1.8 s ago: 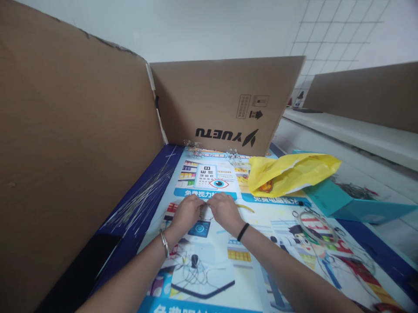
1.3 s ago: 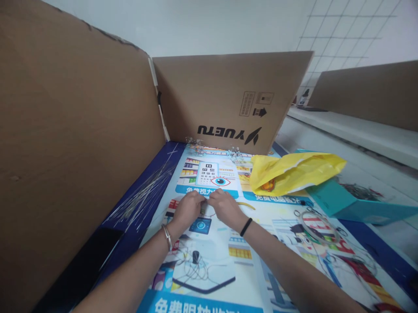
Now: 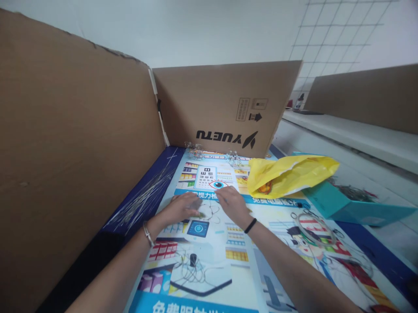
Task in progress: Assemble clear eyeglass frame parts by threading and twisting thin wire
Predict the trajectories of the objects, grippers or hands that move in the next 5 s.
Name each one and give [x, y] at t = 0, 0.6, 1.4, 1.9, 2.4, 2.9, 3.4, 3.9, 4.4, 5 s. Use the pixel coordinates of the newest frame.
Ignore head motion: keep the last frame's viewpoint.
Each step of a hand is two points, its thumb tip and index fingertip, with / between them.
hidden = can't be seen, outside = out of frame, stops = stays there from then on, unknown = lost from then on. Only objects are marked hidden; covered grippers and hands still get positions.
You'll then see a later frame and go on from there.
thin wire strand: hidden hidden hidden [208, 188] [218, 209] [232, 229] [244, 238] [240, 230] [260, 259] [248, 255]
left hand: [198, 213]/[200, 198] [207, 225]/[215, 209] [196, 202]/[199, 194] [189, 190]/[192, 189] [209, 198]/[215, 202] [217, 210]/[218, 212] [234, 232]/[233, 236] [230, 225]/[232, 227] [254, 282]/[263, 289] [241, 244]/[243, 251]
right hand: [219, 194]/[214, 193] [233, 213]/[235, 204] [238, 198]/[236, 201] [232, 196]/[229, 194] [228, 226]/[226, 228] [248, 242]/[248, 247] [267, 230]/[260, 234] [274, 226]/[270, 229] [268, 229]/[262, 225] [255, 236]/[248, 220]

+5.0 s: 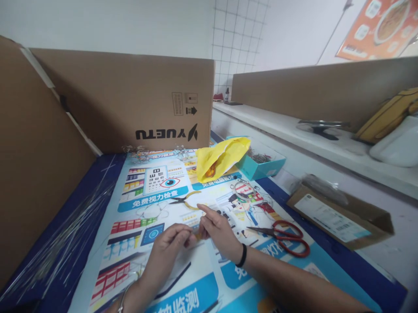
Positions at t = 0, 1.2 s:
left hand: [188, 230]/[192, 234] [198, 241]/[200, 241]
right hand: [201, 217]/[196, 206] [200, 222]/[192, 215]

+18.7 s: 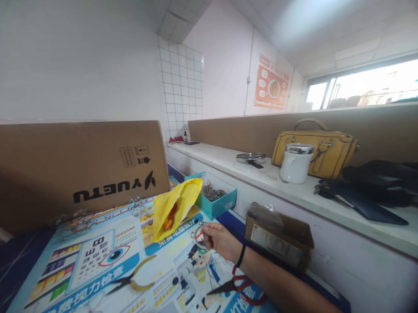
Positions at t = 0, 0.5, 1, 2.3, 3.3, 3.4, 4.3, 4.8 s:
thin wire strand: hidden [185, 269] [174, 288] hidden hidden hidden hidden hidden
right hand: [205, 228]/[203, 233] [190, 265]/[190, 272] [183, 283]/[183, 289] [208, 232]/[209, 236] [210, 232]/[211, 237] [210, 232]/[211, 237] [210, 231]/[211, 236] [208, 229]/[210, 233]

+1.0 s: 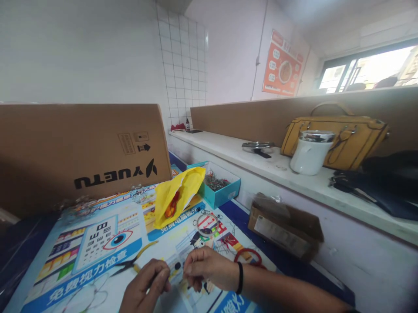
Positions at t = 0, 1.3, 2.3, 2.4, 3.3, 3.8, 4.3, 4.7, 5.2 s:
left hand: [171, 270]/[170, 285] [180, 287]/[185, 291] [185, 288]/[188, 298] stops
right hand: [185, 272]/[185, 277] [211, 220]/[211, 224] [212, 220]/[213, 225] [213, 220]/[213, 226] [212, 220]/[213, 224] [211, 217]/[212, 221] [211, 222]/[212, 228] stops

